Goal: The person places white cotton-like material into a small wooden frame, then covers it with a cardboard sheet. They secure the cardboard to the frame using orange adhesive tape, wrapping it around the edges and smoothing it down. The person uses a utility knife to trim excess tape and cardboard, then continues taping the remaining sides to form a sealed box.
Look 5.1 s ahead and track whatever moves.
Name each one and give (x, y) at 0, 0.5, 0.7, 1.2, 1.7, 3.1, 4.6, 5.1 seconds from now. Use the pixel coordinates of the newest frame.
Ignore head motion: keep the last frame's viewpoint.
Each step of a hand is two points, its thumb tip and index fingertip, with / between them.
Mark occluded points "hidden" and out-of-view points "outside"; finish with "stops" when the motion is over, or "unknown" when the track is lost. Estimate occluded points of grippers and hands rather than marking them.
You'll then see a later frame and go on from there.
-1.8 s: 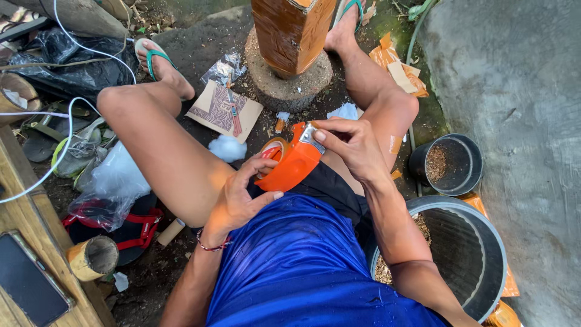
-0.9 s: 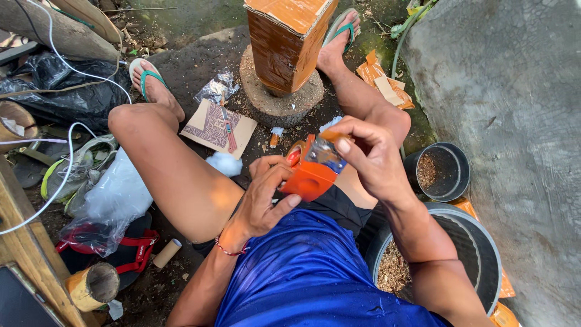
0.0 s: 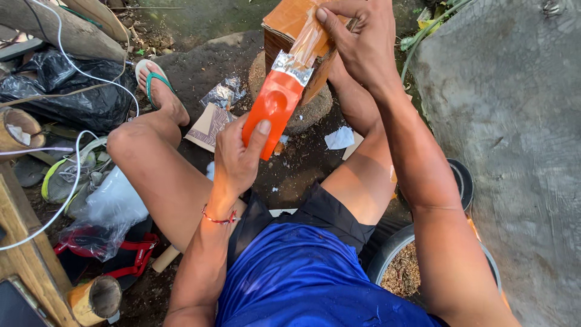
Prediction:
orange tape dispenser with brown tape roll: (275, 102) (275, 101) (270, 108) (274, 110) (257, 146) (257, 72) (262, 141) (263, 135)
tall cardboard box wrapped in orange-brown tape: (304, 45) (298, 47) (290, 54) (293, 60) (297, 52) (301, 44) (307, 47) (314, 46)
left hand: (267, 121)/(267, 126) (262, 118)/(267, 123) (256, 123)/(259, 127) (276, 120)/(256, 130) (251, 163)/(244, 155) (239, 83)/(250, 95) (266, 139)/(248, 143) (267, 136)/(249, 140)
right hand: (323, 17)/(324, 7) (321, 53)/(295, 23) (316, 53)/(294, 27) (295, 62)/(297, 25) (303, 72)/(332, 25) outside (312, 73)/(304, 8) (320, 74)/(363, 12)

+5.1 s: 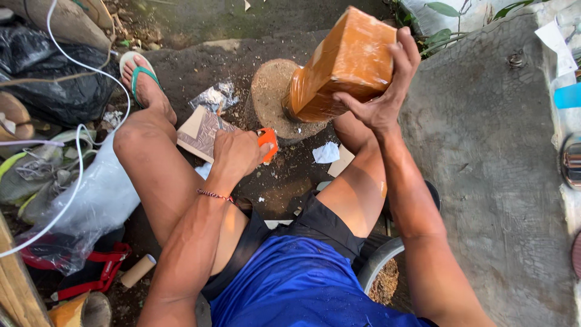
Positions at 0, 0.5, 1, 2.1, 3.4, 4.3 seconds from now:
orange tape dispenser with brown tape roll: (266, 145) (242, 135) (242, 136) (217, 111) (304, 161) (324, 86)
tall cardboard box wrapped in orange-brown tape: (340, 68) (350, 63) (345, 72) (337, 50) (355, 66) (347, 58)
left hand: (271, 146)/(250, 149) (246, 138)/(223, 144) (247, 138)/(223, 144) (217, 113)/(208, 126) (299, 183)/(280, 176) (316, 99)/(307, 106)
right hand: (337, 94)/(388, 46) (367, 89)/(366, 52) (370, 100)/(367, 50) (316, 68)/(380, 19) (353, 130)/(328, 129) (371, 31)/outside

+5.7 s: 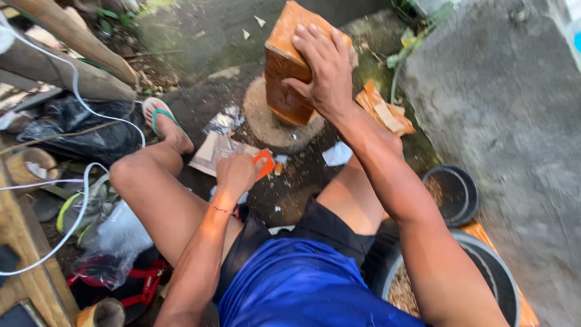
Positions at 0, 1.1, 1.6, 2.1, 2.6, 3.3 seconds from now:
orange tape dispenser with brown tape roll: (261, 164) (264, 138) (258, 92) (259, 102) (266, 129) (276, 167)
tall cardboard box wrapped in orange-brown tape: (298, 68) (297, 56) (301, 62) (303, 70) (296, 70) (298, 70)
left hand: (265, 157)/(249, 165) (252, 158)/(252, 157) (243, 103)/(256, 115) (243, 115)/(253, 120) (249, 133)/(243, 148) (264, 188)/(257, 184)
right hand: (289, 81)/(298, 39) (288, 92)/(284, 99) (292, 16)/(298, 3) (282, 44)/(283, 13) (269, 57)/(277, 12) (328, 122)/(305, 123)

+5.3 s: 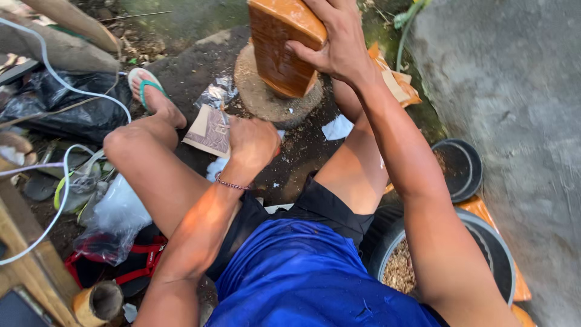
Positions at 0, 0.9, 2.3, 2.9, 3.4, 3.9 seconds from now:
orange tape dispenser with brown tape roll: hidden (223, 139) (258, 113) (244, 92) stops
tall cardboard box wrapped in orange-brown tape: hidden (301, 64) (305, 72) (305, 72) (302, 73) (306, 77)
left hand: (277, 131)/(265, 134) (218, 140)/(216, 155) (253, 132)/(253, 127) (237, 100)/(244, 108) (237, 105)/(245, 107) (240, 107)/(247, 111)

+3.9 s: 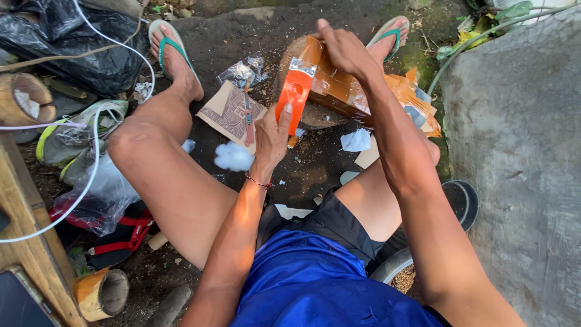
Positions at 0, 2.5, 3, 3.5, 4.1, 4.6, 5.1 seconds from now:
orange tape dispenser with brown tape roll: (295, 94) (303, 81) (302, 86) (301, 91) (328, 57) (289, 134) (299, 93)
tall cardboard box wrapped in orange-brown tape: (359, 91) (347, 93) hidden hidden hidden hidden (384, 82)
left hand: (289, 106)/(288, 109) (289, 78)/(280, 95) unknown
right hand: (319, 27)/(322, 42) (327, 84)/(321, 43) unknown

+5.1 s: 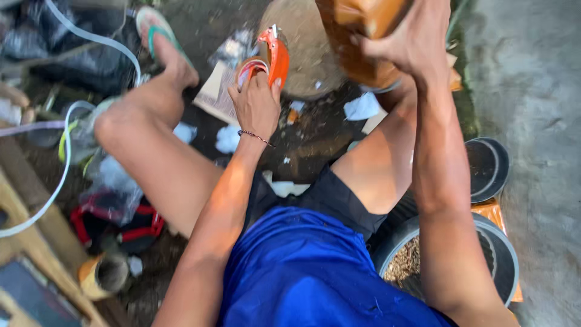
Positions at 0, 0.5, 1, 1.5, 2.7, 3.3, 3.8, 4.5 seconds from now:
orange tape dispenser with brown tape roll: (268, 64) (282, 62) (310, 60) stops
tall cardboard box wrapped in orange-brown tape: (368, 36) (367, 30) (379, 24) (377, 11) (370, 34) (373, 33) (373, 48) (376, 51)
left hand: (278, 85)/(266, 80) (307, 45)/outside (342, 55)/(339, 2) (358, 65)/(368, 26) outside outside (342, 2)/outside (341, 9)/outside
right hand: (357, 48)/outside (348, 86)/(438, 4) (377, 68)/(421, 17) (389, 56)/(412, 14) outside outside outside (418, 25)/(397, 2)

